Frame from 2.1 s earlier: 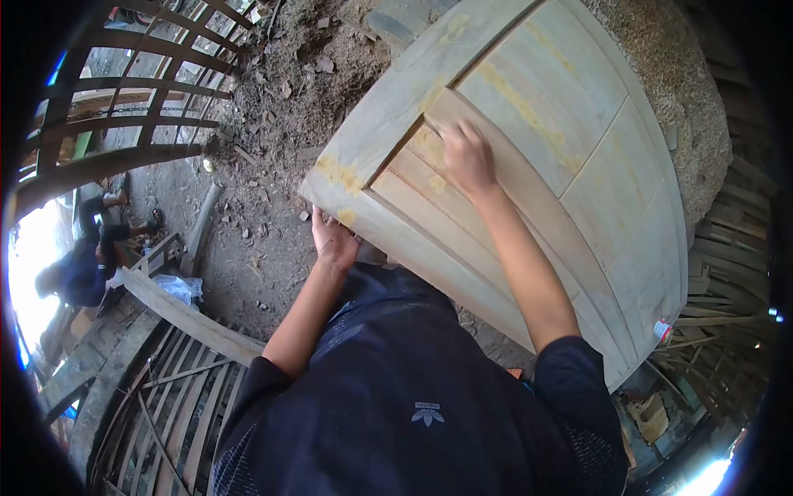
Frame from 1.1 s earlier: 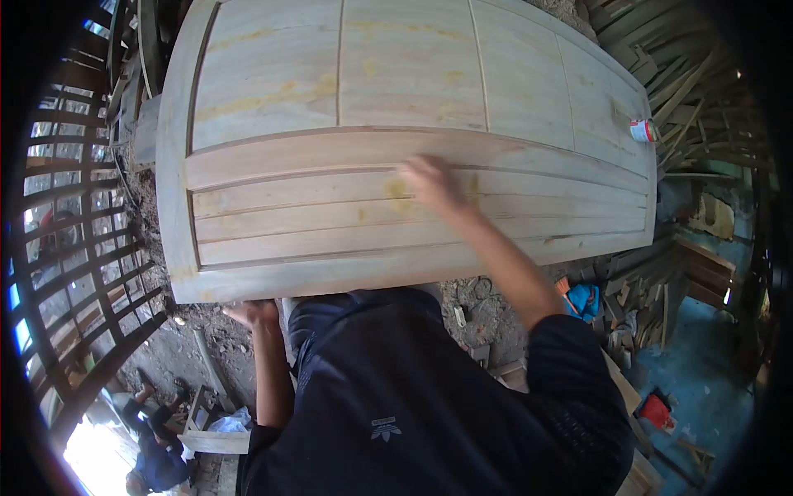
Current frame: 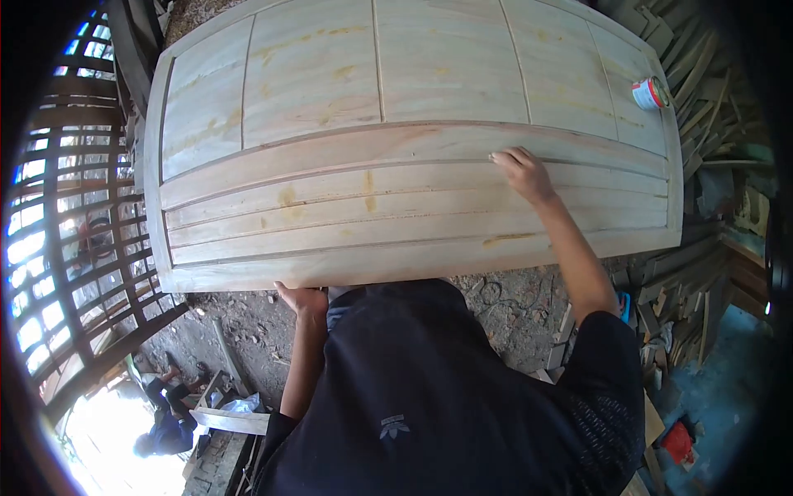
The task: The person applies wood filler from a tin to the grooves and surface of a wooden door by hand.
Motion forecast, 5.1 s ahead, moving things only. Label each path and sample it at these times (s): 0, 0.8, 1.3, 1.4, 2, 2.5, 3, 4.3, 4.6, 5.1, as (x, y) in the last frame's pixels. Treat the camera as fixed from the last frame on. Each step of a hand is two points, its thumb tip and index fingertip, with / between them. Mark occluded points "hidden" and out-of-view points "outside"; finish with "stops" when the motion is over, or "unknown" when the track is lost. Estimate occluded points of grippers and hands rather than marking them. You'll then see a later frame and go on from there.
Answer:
small folded piece of sandpaper: (492, 156) (444, 159) (440, 156) (448, 155) (335, 167) (458, 156) (531, 158) (566, 161) (591, 162) (554, 160)
right hand: (498, 166)/(488, 159) (467, 168)/(453, 161) (446, 158)/(440, 155) (445, 157)/(443, 155) (363, 166)/(347, 164) (490, 162)/(468, 155) (551, 161)/(539, 156) (581, 165)/(574, 160) (592, 166)/(587, 158) (557, 160)/(558, 157)

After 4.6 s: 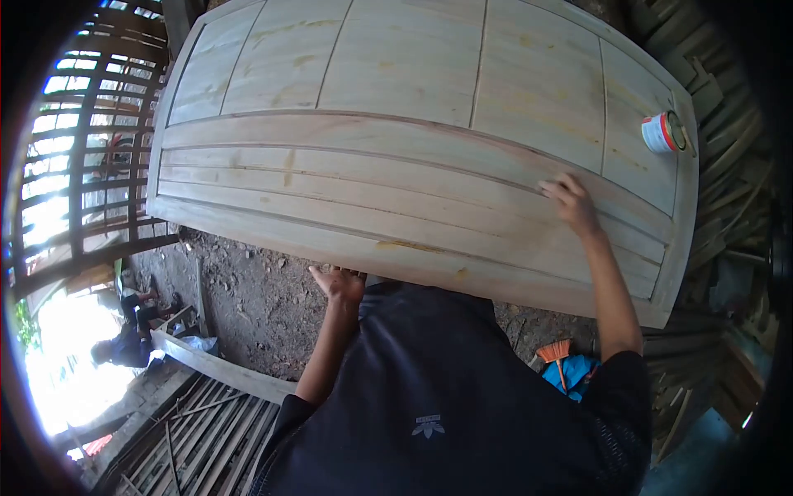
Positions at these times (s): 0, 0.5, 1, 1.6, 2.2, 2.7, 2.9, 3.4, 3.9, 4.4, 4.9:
small folded piece of sandpaper: (543, 187) (484, 171) (421, 159) (285, 143) (360, 148) (471, 168) (598, 211) (594, 210) (609, 215) (603, 213) (584, 207)
left hand: (307, 263)/(340, 243) (305, 264)/(339, 249) (284, 271)/(317, 256) (241, 251)/(272, 238) (259, 241)/(282, 224) (327, 270)/(354, 248) (344, 269)/(365, 248) (367, 266)/(384, 244) (374, 271)/(390, 248) (372, 269)/(393, 247) (367, 278)/(395, 254)
right hand: (545, 192)/(538, 181) (488, 173)/(491, 169) (424, 159)/(426, 156) (295, 143)/(297, 140) (370, 152)/(372, 150) (491, 177)/(484, 173) (588, 210)/(587, 206) (592, 210)/(594, 209) (617, 222)/(616, 219) (609, 218)/(607, 215) (593, 212)/(591, 205)

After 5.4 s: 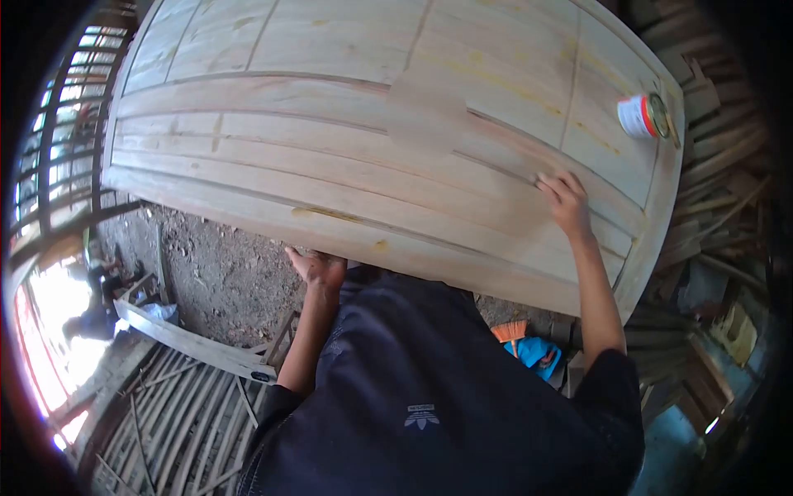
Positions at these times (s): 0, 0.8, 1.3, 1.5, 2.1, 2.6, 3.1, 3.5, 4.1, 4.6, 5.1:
small folded piece of sandpaper: (537, 180) (363, 121) (263, 107) (215, 110) (377, 129) (486, 158) (592, 210) (613, 226) (583, 207) (552, 192) (513, 176)
left hand: (281, 247)/(312, 220) (269, 253)/(303, 222) (270, 262)/(296, 232) (264, 263)/(289, 234) (263, 245)/(289, 215) (265, 236)/(277, 215) (276, 225)/(297, 203) (276, 227)/(299, 205) (277, 228)/(294, 201) (258, 239)/(288, 207) (237, 233)/(271, 201)
right hand: (536, 182)/(534, 173) (348, 121)/(349, 118) (257, 112)/(261, 108) (220, 110)/(224, 107) (378, 130)/(382, 126) (494, 165)/(492, 161) (593, 216)/(593, 211) (612, 232)/(612, 226) (590, 221)/(586, 207) (572, 208)/(565, 194) (519, 181)/(516, 174)

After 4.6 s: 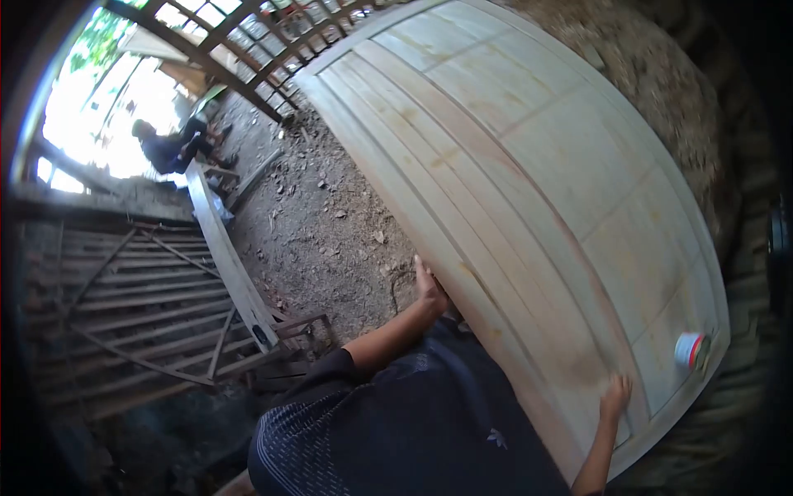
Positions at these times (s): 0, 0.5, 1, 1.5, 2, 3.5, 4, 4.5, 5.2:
small folded piece of sandpaper: (609, 370) (597, 345) (603, 353) (627, 417) (631, 432) (609, 380) (604, 330) (590, 324) (601, 353)
left hand: (413, 256)/(446, 253) (400, 237)/(436, 238) (422, 261)/(453, 263) (463, 338)/(493, 332) (477, 352)/(506, 343) (609, 380)/(613, 377) (602, 334)/(605, 331) (586, 327)/(588, 327) (597, 357)/(600, 356)
right hand: (612, 389)/(614, 376) (599, 351)/(599, 345) (604, 365)/(604, 359) (624, 423)/(626, 417) (629, 432)/(629, 429) (619, 383)/(613, 384) (600, 416)/(596, 407) (520, 479)/(517, 473) (440, 465)/(437, 457)

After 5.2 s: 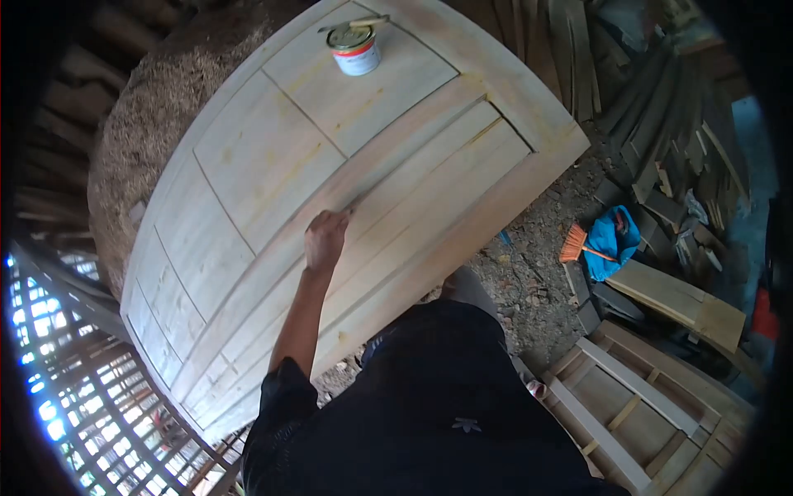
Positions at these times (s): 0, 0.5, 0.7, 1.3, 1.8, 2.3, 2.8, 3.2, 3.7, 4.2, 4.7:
small folded piece of sandpaper: (348, 212) (409, 157) (464, 115) (450, 127) (452, 125) (437, 132) (480, 97) (480, 97) (483, 95) (485, 98) (464, 107)
left hand: (354, 215)/(352, 211) (418, 153)/(415, 152) (464, 121)/(459, 119) (452, 130)/(449, 128) (456, 125)/(454, 123) (435, 133)/(432, 131) (472, 105)/(469, 102) (474, 104)/(468, 103) (482, 97)/(477, 94) (486, 98)/(483, 95) (470, 106)/(465, 103)
right hand: (526, 346)/(521, 343) (548, 267)/(554, 260) (549, 285)/(553, 283) (545, 288)/(546, 287) (554, 264)/(557, 263) (546, 267)/(547, 268) (539, 300)/(540, 300) (535, 295)/(536, 293) (540, 294)/(539, 293) (542, 288)/(541, 286) (542, 295)/(541, 293)

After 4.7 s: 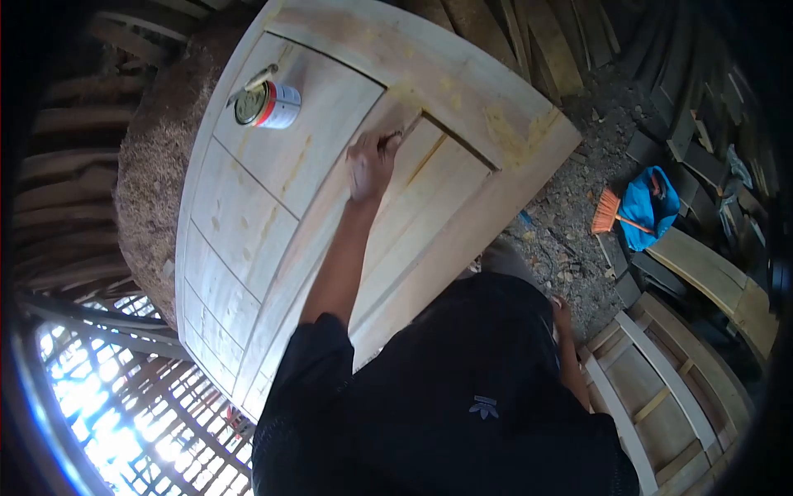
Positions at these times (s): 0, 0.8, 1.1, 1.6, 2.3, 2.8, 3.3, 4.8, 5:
small folded piece of sandpaper: (394, 136) (412, 116) (397, 109) (383, 149) (404, 126) (386, 146) (321, 243) (395, 133) (393, 132)
left hand: (401, 132)/(394, 130) (407, 123)/(399, 120) (397, 120)/(386, 117) (391, 146)/(382, 143) (408, 128)/(397, 124) (388, 157)/(380, 154) (329, 243)/(322, 240) (398, 135)/(390, 133) (397, 131)/(391, 130)
right hand: (551, 298)/(553, 292) (544, 305)/(545, 300) (549, 300)/(550, 297) (550, 289)/(553, 283) (545, 306)/(547, 300) (543, 289)/(548, 283) (535, 301)/(537, 299) stops

